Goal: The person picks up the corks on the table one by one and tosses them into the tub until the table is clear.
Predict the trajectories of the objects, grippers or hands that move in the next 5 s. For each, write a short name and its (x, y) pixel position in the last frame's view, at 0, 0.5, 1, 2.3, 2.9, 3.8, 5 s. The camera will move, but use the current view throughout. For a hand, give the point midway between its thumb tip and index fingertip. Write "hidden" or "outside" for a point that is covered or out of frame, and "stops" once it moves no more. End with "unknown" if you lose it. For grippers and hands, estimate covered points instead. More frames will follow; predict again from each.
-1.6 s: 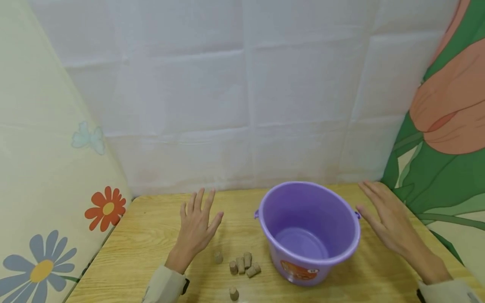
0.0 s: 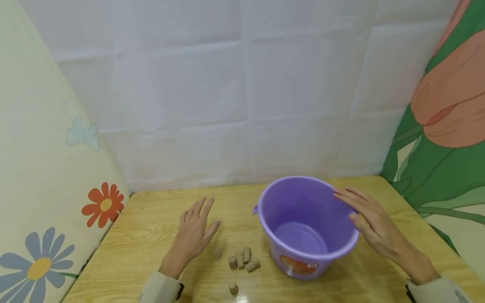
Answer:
small tan cork: (217, 252) (217, 252) (217, 252) (219, 253) (219, 250) (226, 226) (246, 202)
left hand: (217, 212) (219, 221) (220, 230) (220, 253) (220, 249) (227, 227) (245, 202)

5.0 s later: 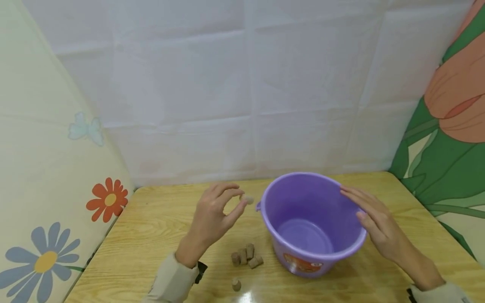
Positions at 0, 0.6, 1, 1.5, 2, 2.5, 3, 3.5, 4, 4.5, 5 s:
small tan cork: (248, 199) (261, 199) (269, 203) (274, 207) (277, 208) hidden hidden hidden hidden hidden hidden
left hand: (247, 200) (261, 200) (270, 204) (276, 208) (278, 210) (278, 210) (271, 210) (258, 210) (248, 212) (242, 219) (240, 227)

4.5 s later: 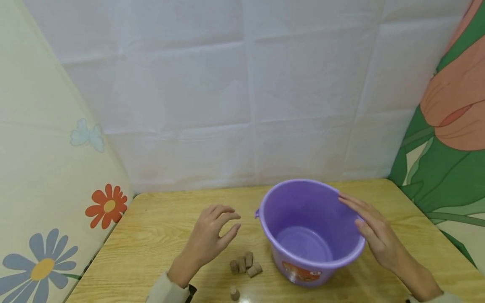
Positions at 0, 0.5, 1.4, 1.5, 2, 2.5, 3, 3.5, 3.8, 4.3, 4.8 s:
small tan cork: (234, 267) (234, 267) (234, 267) (234, 267) (234, 267) (234, 267) (236, 265) (235, 265) (234, 262) (235, 250) (238, 234)
left hand: (241, 225) (239, 233) (239, 244) (239, 245) (240, 253) (240, 259) (238, 267) (236, 268) (235, 263) (236, 254) (239, 237)

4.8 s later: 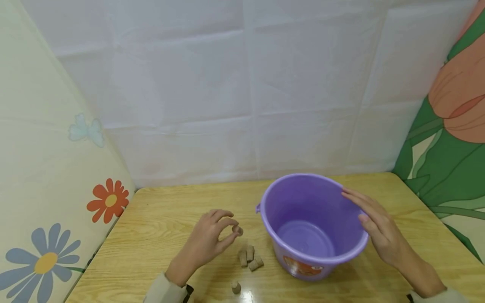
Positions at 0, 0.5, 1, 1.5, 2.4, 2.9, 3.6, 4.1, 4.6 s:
small tan cork: (238, 231) (241, 218) (243, 208) (246, 201) (265, 198) (276, 205) (282, 211) (308, 225) (308, 225)
left hand: (240, 233) (242, 220) (243, 209) (247, 203) (266, 199) (276, 206) (283, 211) (283, 211) (268, 208)

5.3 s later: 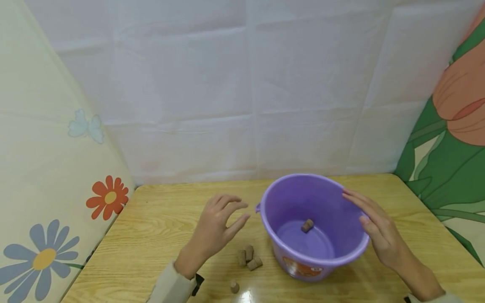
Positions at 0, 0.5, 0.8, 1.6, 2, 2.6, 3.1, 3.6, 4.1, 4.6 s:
small tan cork: (242, 258) (242, 258) (242, 258) (242, 258) (242, 258) (242, 257) (242, 256) (240, 250) (240, 232) (239, 221)
left hand: (250, 213) (245, 223) (245, 231) (242, 246) (243, 251) (243, 260) (243, 261) (241, 254) (240, 236) (240, 225)

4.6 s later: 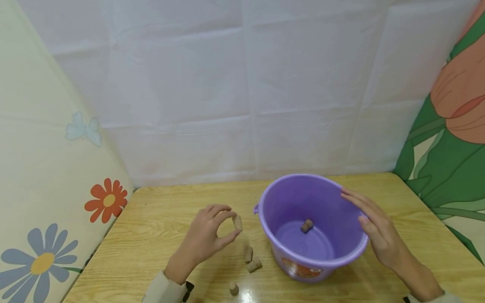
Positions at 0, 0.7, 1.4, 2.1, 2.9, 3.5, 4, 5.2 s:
small tan cork: (237, 223) (238, 208) (248, 203) (266, 207) (273, 207) hidden hidden hidden
left hand: (239, 227) (239, 212) (250, 207) (268, 209) (275, 209) (273, 208) (259, 204) (249, 220)

